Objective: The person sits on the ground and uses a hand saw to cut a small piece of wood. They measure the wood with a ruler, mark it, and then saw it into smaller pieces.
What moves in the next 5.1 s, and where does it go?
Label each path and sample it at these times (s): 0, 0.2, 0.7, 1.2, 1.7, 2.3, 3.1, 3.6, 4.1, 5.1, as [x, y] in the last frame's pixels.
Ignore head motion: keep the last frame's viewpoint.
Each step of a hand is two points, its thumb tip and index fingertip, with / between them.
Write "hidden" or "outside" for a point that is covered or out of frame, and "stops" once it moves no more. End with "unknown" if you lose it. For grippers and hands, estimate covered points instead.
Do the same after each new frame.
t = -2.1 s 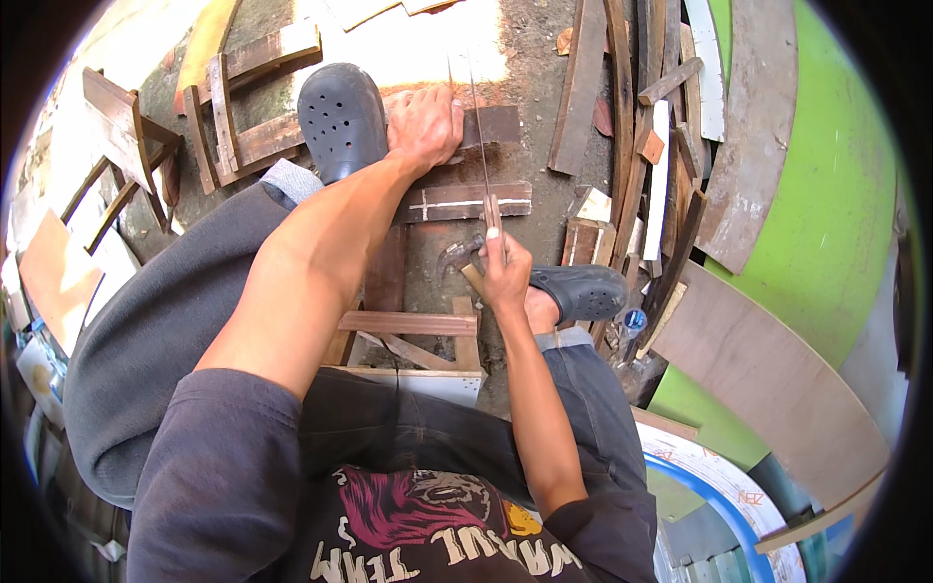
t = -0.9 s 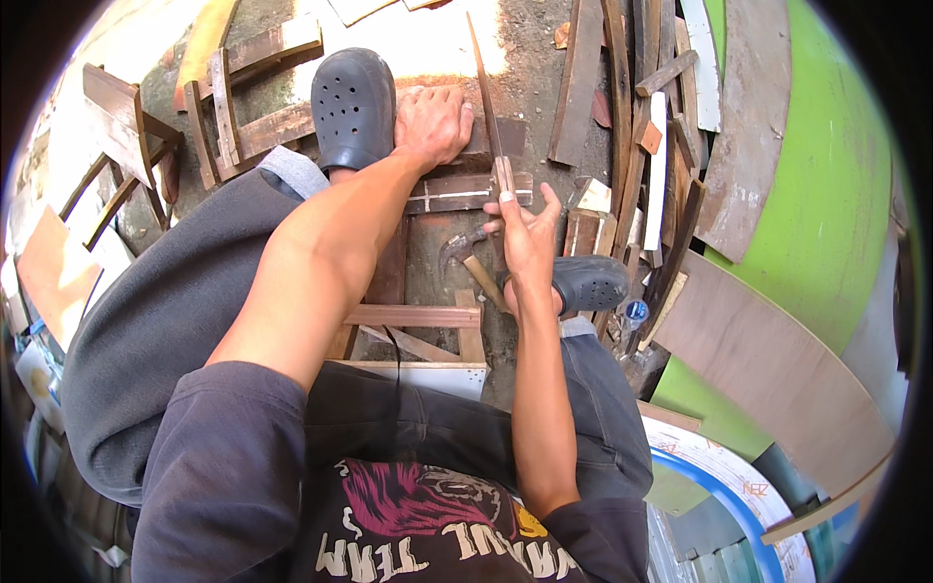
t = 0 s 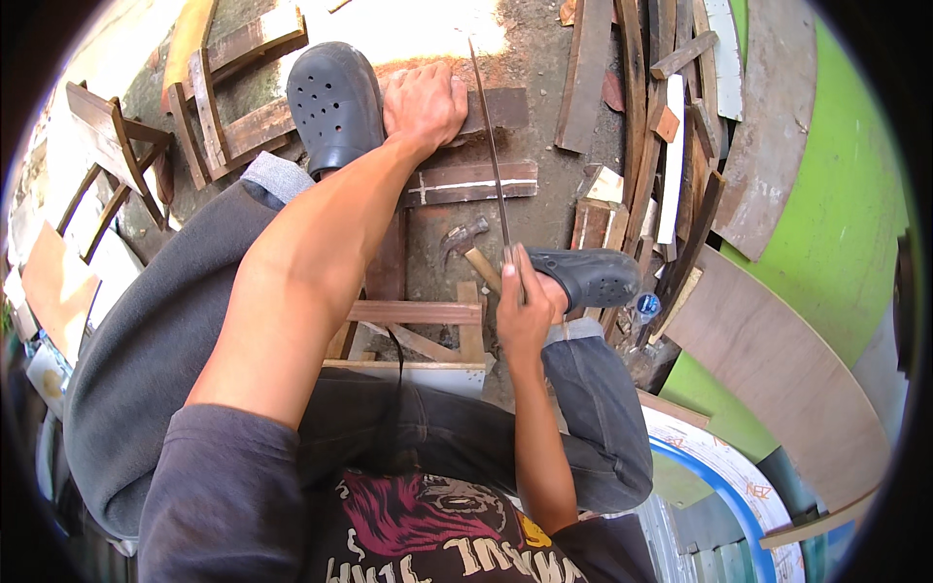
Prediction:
hand saw: [497, 178] [493, 129] [495, 118] [515, 160] [548, 198] [502, 182] [489, 189] [498, 208] [494, 180] [494, 186]
left hand: [461, 82]/[445, 82] [464, 79]/[450, 78] [467, 80]/[454, 80] [468, 83]/[452, 85] [492, 106]/[480, 62] [468, 100]/[453, 80] [467, 97]/[438, 79] [464, 94]/[436, 79] [470, 100]/[441, 83] [476, 102]/[456, 88]
right hand: [509, 261]/[521, 238] [504, 219]/[516, 200] [505, 193]/[518, 175] [519, 258]/[533, 237] [537, 285]/[551, 264] [506, 260]/[519, 234] [495, 260]/[505, 238] [500, 286]/[511, 261] [499, 254]/[508, 233] [495, 274]/[517, 250]

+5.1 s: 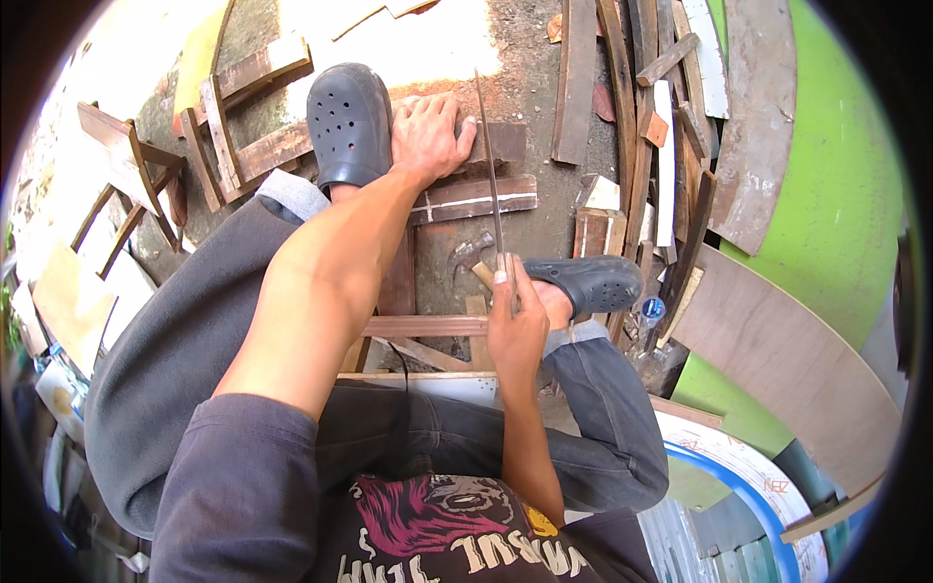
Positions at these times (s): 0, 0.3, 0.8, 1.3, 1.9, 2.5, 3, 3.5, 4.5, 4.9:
hand saw: [494, 197] [500, 197] [494, 186] [497, 158] [501, 222] [499, 193] [506, 204] [504, 154] [502, 190] [492, 194]
dark brown notched wood piece: [459, 143] [461, 134] [459, 134] [461, 134] [460, 135] [463, 131] [458, 124] [463, 124] [463, 131] [443, 153]
left hand: [473, 119]/[454, 107] [466, 103]/[451, 104] [460, 106]/[450, 104] [460, 107]/[448, 105] [460, 109]/[453, 104] [462, 108]/[451, 104] [461, 101]/[447, 101] [461, 100]/[449, 98] [469, 155]/[460, 105] [465, 174]/[468, 123]
right hand: [501, 280]/[520, 256] [494, 301]/[521, 259] [497, 273]/[519, 240] [494, 225]/[511, 192] [506, 316]/[526, 288] [500, 290]/[520, 262] [515, 283]/[533, 248] [508, 230]/[528, 192] [485, 238]/[508, 202] [490, 265]/[521, 234]

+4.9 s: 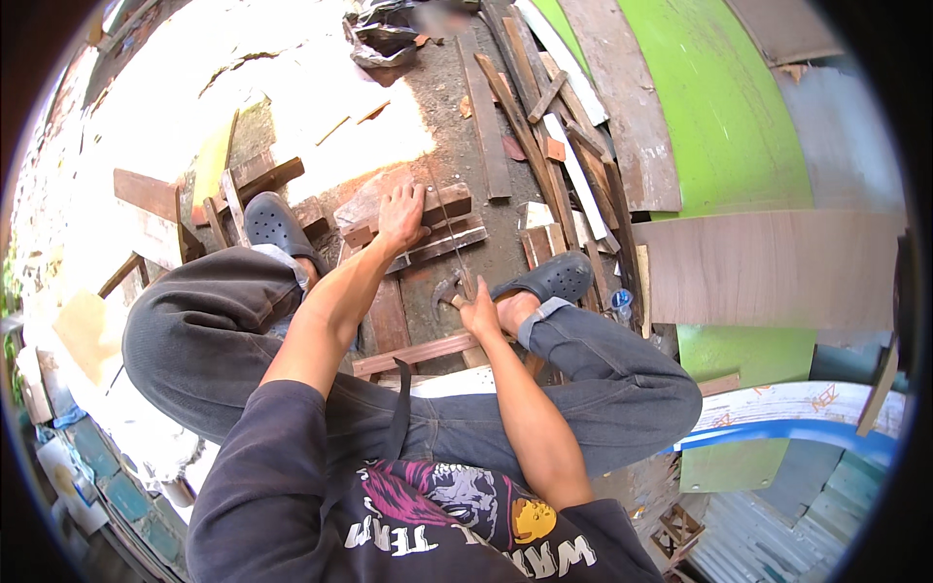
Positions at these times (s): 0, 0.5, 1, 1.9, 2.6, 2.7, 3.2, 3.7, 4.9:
hand saw: [453, 243] [466, 234] [441, 199] [451, 206] [448, 219] [445, 218] [445, 216] [440, 198] [443, 203]
dark brown notched wood piece: [410, 214] [417, 218] [407, 201] [408, 204] [399, 193] [396, 190] [399, 188] [409, 195] [409, 200]
left hand: [429, 231]/[423, 191] [432, 232]/[429, 198] [427, 200]/[411, 181] [412, 174]/[405, 185] [407, 212]/[402, 174] [407, 209]/[398, 171] [415, 211]/[401, 173] [424, 211]/[405, 179] [416, 202]/[412, 182]
right hand: [467, 300]/[485, 271] [478, 302]/[487, 275] [456, 250]/[462, 225] [474, 254]/[479, 230] [454, 262]/[462, 239] [449, 259]/[455, 239] [455, 257]/[459, 236] [458, 249]/[463, 232] [463, 249]/[467, 230]

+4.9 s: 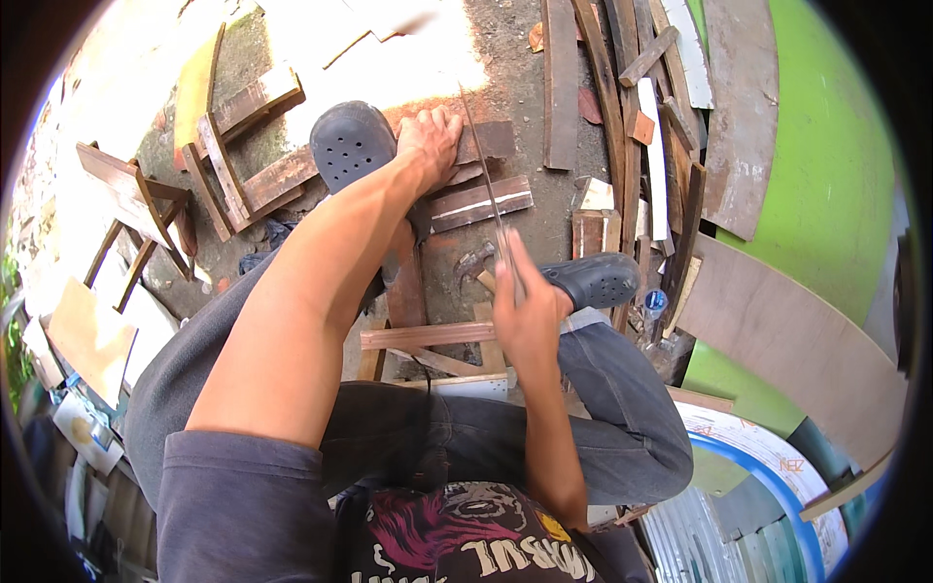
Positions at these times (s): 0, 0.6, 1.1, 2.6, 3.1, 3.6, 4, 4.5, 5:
hand saw: [491, 197] [508, 217] [492, 153] [588, 285] [587, 274] [536, 268] [491, 231] [485, 238] [512, 227]
dark brown notched wood piece: [445, 146] [457, 135] [455, 136] [550, 271] [560, 336] [468, 123] [420, 134] [420, 139] [433, 142]
left hand: [453, 151]/[451, 122] [463, 156]/[448, 113] [466, 162]/[452, 117] [573, 249]/[689, 242] [582, 299]/[681, 346] [487, 147]/[510, 87] [439, 151]/[436, 108] [447, 156]/[429, 114] [463, 161]/[451, 116]
right hand: [507, 273]/[516, 241] [522, 276]/[533, 246] [512, 215]/[520, 187] [526, 362]/[566, 337] [526, 354]/[570, 331] [512, 346]/[543, 313] [503, 328]/[521, 280] [502, 320]/[513, 284] [537, 320]/[547, 289]

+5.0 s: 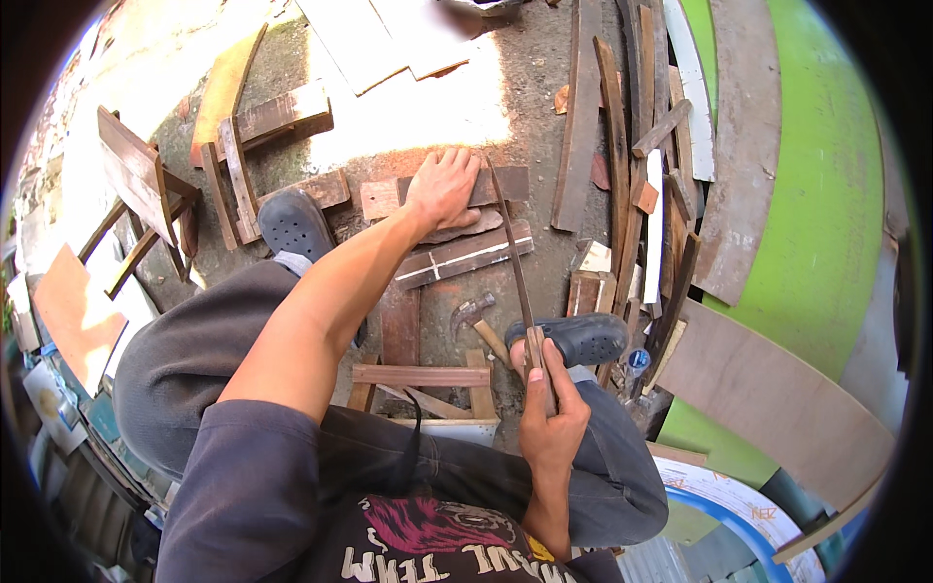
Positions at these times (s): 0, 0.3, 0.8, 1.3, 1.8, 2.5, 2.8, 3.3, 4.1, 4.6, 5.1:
hand saw: [520, 284] [520, 272] [504, 210] [512, 223] [513, 229] [505, 206] [523, 275] [517, 224] [519, 353] [661, 388] [705, 398]
dark brown notched wood piece: [446, 189] [444, 192] [441, 194] [448, 195] [451, 196] [449, 198] [452, 196] [453, 191] [457, 181] [516, 274] [516, 413]
left hand: [473, 212]/[466, 167] [470, 212]/[462, 170] [470, 214]/[461, 169] [477, 218]/[466, 171] [479, 214]/[470, 169] [475, 221]/[468, 176] [479, 218]/[471, 173] [476, 212]/[469, 168] [475, 204]/[468, 157] [523, 283]/[554, 286] [532, 415]/[558, 468]
right hand: [537, 371]/[548, 343] [538, 344]/[548, 316] [525, 285]/[531, 259] [535, 296]/[542, 270] [532, 303]/[541, 279] [527, 297]/[534, 272] [536, 335]/[545, 309] [536, 294]/[541, 269] [535, 426]/[547, 397] [581, 437]/[620, 409] [523, 468]/[620, 433]

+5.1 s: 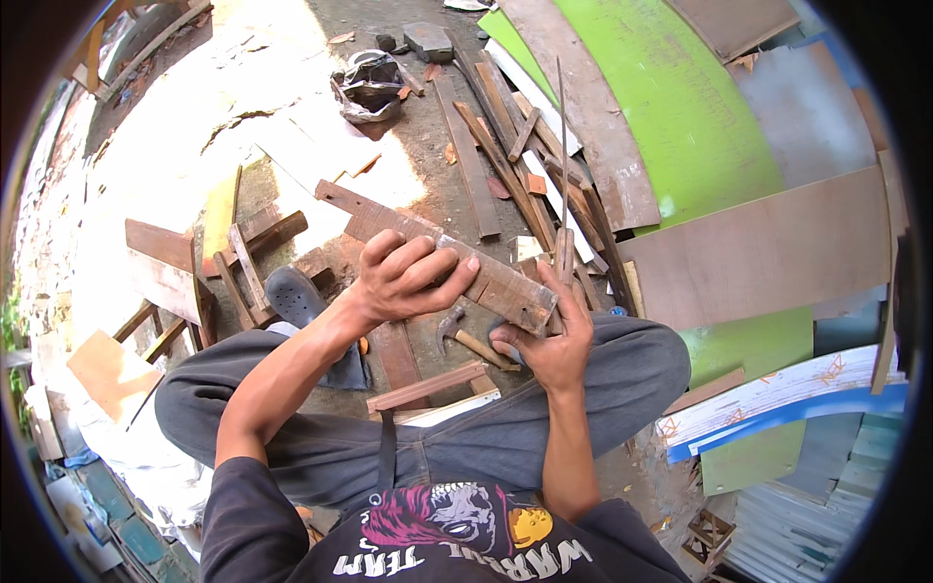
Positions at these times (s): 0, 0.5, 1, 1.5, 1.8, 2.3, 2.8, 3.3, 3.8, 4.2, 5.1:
hand saw: [564, 197] [558, 204] [621, 274] [619, 289] [614, 280] [617, 278] [617, 276] [611, 273] [587, 271] [559, 269] [497, 265]
dark brown notched wood piece: [442, 259] [437, 279] [543, 273] [548, 294] [544, 288] [544, 282] [542, 283] [536, 287] [515, 285] [445, 247] [412, 245]
wood block with white stripes: [428, 278] [428, 278] [428, 278] [425, 281] [428, 284] [433, 306] [412, 244] [406, 254] [408, 259] [422, 247] [422, 247]
left hand: [457, 264]/[478, 268] [461, 300]/[500, 350] [407, 234]/[391, 205] [425, 308]/[421, 276] [426, 298]/[424, 269] [430, 320]/[440, 293] [422, 278]/[436, 233] [438, 259]/[439, 246] [446, 245]/[444, 236] [433, 270]/[431, 216] [427, 257]/[414, 227]
right hand: [488, 332]/[540, 266] [483, 348]/[522, 299] [578, 313]/[586, 302] [576, 323]/[594, 316] [569, 317]/[587, 311] [573, 315]/[593, 308] [571, 313]/[586, 311] [566, 314]/[583, 311] [556, 302]/[565, 299] [479, 242]/[492, 254] [511, 312]/[524, 292]

